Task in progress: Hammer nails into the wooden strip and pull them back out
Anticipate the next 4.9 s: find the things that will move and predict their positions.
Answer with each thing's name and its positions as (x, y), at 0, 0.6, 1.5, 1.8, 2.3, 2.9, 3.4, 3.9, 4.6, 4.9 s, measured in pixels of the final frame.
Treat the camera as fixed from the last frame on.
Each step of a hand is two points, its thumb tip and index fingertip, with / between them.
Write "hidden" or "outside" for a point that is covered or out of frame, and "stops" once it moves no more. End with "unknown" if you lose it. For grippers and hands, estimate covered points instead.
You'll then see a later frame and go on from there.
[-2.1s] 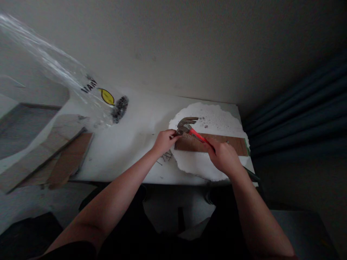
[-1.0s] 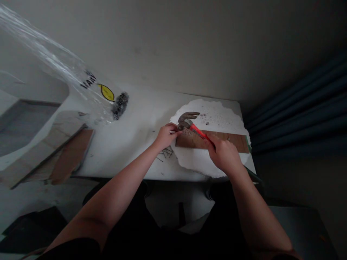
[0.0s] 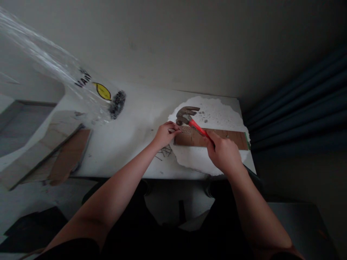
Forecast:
claw hammer with red handle: (194, 124) (193, 125) (192, 126) (193, 126) (192, 128) (193, 128) (192, 132) (191, 133) (197, 129) (199, 129)
left hand: (180, 131)/(178, 132) (179, 131)/(177, 132) (180, 132)/(178, 133) (180, 132)/(177, 133) (179, 132)/(177, 133) (175, 133)/(177, 128) (171, 131)/(173, 124) (169, 129)/(172, 123) (155, 144)/(155, 143) (152, 148)/(153, 146)
right hand: (205, 139)/(205, 133) (204, 139)/(204, 134) (203, 140)/(203, 134) (204, 139)/(203, 134) (202, 140)/(202, 135) (203, 140)/(203, 136) (202, 142)/(202, 137) (201, 143)/(200, 139) (207, 140)/(207, 137) (207, 140)/(207, 137)

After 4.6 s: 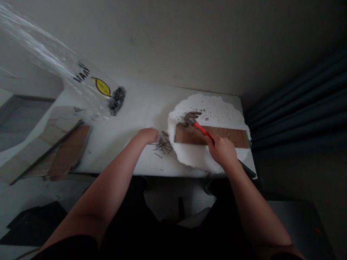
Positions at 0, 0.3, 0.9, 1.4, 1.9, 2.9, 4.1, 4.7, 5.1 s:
small metal nail: hidden hidden (174, 122) (180, 125) stops
left hand: (155, 141)/(155, 140) (153, 145)/(153, 143) (173, 122)/(172, 120) (180, 127)/(179, 125) (181, 127)/(180, 126) (181, 128)/(180, 122) stops

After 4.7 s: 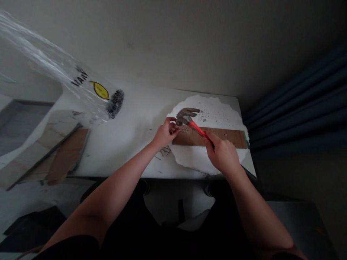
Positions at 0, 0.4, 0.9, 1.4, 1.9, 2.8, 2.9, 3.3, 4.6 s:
left hand: (179, 131)/(175, 122) (179, 132)/(176, 122) (179, 132)/(176, 123) (179, 132)/(176, 123) (176, 133)/(177, 128) (179, 132)/(177, 131) (175, 131)/(176, 127) (163, 130)/(164, 125) (160, 142)/(159, 140)

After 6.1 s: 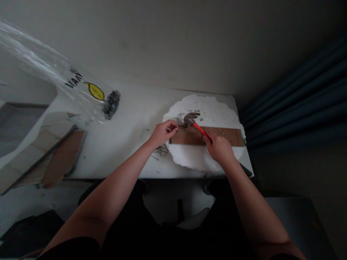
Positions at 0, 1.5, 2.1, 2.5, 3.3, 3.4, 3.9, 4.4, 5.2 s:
claw hammer with red handle: (197, 126) (197, 124) (192, 125) (193, 124) (193, 126) (192, 127) (191, 126) (192, 128) (190, 131)
left hand: (177, 130)/(177, 128) (177, 130)/(178, 129) (177, 130)/(176, 131) (177, 130)/(177, 130) (177, 131)/(177, 131) (177, 132)/(176, 131) (176, 132)/(175, 131) (170, 128)/(170, 125) (158, 125)/(158, 123)
right hand: (205, 138)/(205, 135) (207, 135)/(206, 133) (203, 138)/(203, 132) (204, 137)/(203, 133) (204, 138)/(203, 134) (203, 139)/(203, 134) (202, 139)/(201, 134) (202, 140)/(201, 135) (199, 142)/(199, 138)

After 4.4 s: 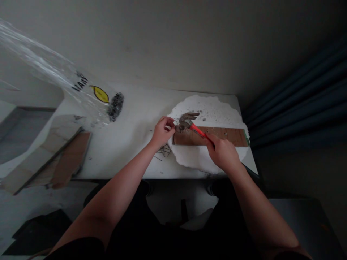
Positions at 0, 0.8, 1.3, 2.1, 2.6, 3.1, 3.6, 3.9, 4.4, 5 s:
small metal nail: hidden hidden hidden hidden hidden (164, 128) (169, 123) (180, 127) stops
left hand: (173, 128)/(173, 126) (161, 126)/(161, 123) (159, 144)/(158, 143) (165, 127)/(164, 126) (158, 142)/(159, 141) (162, 129)/(162, 127) (171, 123)/(167, 123) (180, 129)/(180, 127) (181, 130)/(182, 129) (181, 129)/(181, 130)

